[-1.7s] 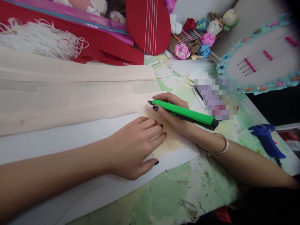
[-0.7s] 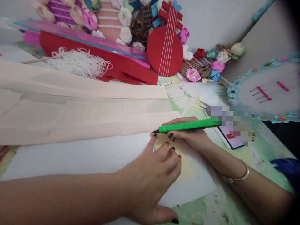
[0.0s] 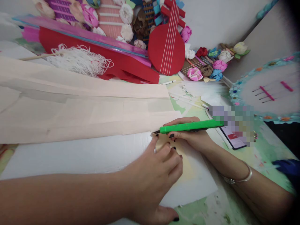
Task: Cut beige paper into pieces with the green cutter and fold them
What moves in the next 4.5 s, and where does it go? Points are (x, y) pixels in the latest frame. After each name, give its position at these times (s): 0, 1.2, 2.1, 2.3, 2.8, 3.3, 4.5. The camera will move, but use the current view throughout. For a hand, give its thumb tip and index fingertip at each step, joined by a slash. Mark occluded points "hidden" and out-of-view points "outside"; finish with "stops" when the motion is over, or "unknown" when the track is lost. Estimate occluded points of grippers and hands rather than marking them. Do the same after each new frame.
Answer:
green box cutter: (190, 126) (192, 124) (193, 124) (194, 124) (195, 124) (197, 124) (200, 123)
right hand: (168, 135)/(165, 126) (170, 133)/(166, 125) (172, 133)/(169, 126) (173, 132)/(169, 126) (173, 132)/(171, 126) (175, 132)/(171, 126) (178, 131)/(175, 125)

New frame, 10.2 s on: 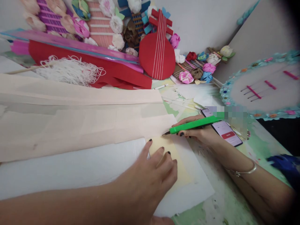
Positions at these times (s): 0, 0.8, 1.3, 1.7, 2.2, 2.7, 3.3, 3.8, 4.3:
right hand: (177, 134)/(174, 128) (179, 132)/(176, 126) (179, 133)/(175, 127) (179, 132)/(175, 126) (180, 131)/(176, 126) (181, 131)/(177, 125) stops

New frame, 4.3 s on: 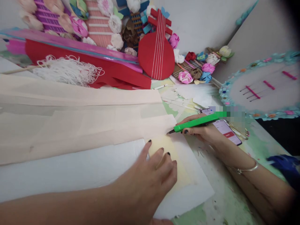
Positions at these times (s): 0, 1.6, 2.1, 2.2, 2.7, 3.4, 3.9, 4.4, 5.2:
green box cutter: hidden (198, 121) (198, 121) (198, 121) (200, 117) (197, 115) (200, 116) (240, 141) (221, 152)
small yellow paper rectangle: (179, 162) (179, 162) (179, 162) (179, 162) (179, 162) (169, 164) (140, 170) (103, 181) (116, 186)
left hand: outside/(176, 167) outside/(175, 167) outside/(175, 167) outside/(176, 167) outside/(176, 168) outside/(177, 186) (130, 207)/(144, 184) (155, 203)/(148, 182) (182, 183)/(182, 177)

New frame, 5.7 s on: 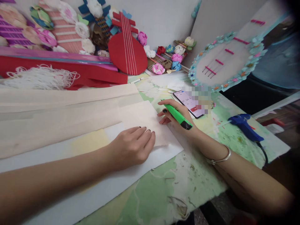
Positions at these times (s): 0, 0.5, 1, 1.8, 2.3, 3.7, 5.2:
green box cutter: (177, 116) (177, 114) (177, 116) (177, 116) (175, 117) (152, 110) (149, 109)
long beige paper sheet: (58, 119) (59, 121) (57, 120) (49, 116) (50, 116) (34, 123) (31, 125)
left hand: (151, 140)/(154, 136) (163, 140)/(159, 142) (158, 120)/(151, 127) (146, 91)/(141, 95) (144, 93)/(138, 96) (116, 110)/(118, 115) (102, 102)/(107, 106)
right hand: (163, 111)/(159, 105) (165, 114)/(162, 104) (165, 115)/(162, 105) (164, 115)/(161, 106) (165, 114)/(160, 107) (146, 111)/(149, 103) (134, 109)/(144, 102)

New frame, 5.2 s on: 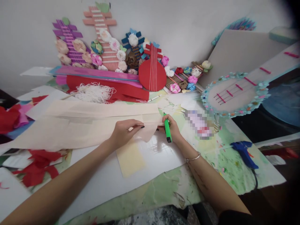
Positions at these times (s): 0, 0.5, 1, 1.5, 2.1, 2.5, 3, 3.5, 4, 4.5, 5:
green box cutter: (168, 130) (173, 124) (178, 121) (175, 122) (166, 123) (179, 128) stops
long beige paper sheet: (87, 125) (86, 122) (90, 120) (91, 120) (91, 123) (91, 123) (97, 124) (102, 125) (107, 124) (109, 124) (109, 123)
left hand: (142, 125)/(143, 126) (135, 117)/(137, 118) (152, 149)/(154, 152) (158, 155)/(161, 154) (156, 152)/(161, 150) (153, 149)/(156, 148) (153, 151)/(155, 148) (154, 154)/(157, 151) (166, 168)/(169, 163) (164, 170)/(167, 165) (164, 172)/(166, 166)
right hand: (157, 128)/(164, 122) (163, 122)/(168, 119) (168, 116)/(174, 117) (163, 119)/(171, 117) (162, 120)/(167, 117) (180, 128)/(175, 125) (178, 137)/(174, 135) (172, 154)/(173, 170) (172, 158)/(175, 169) (174, 161)/(177, 170) (175, 161)/(178, 171)

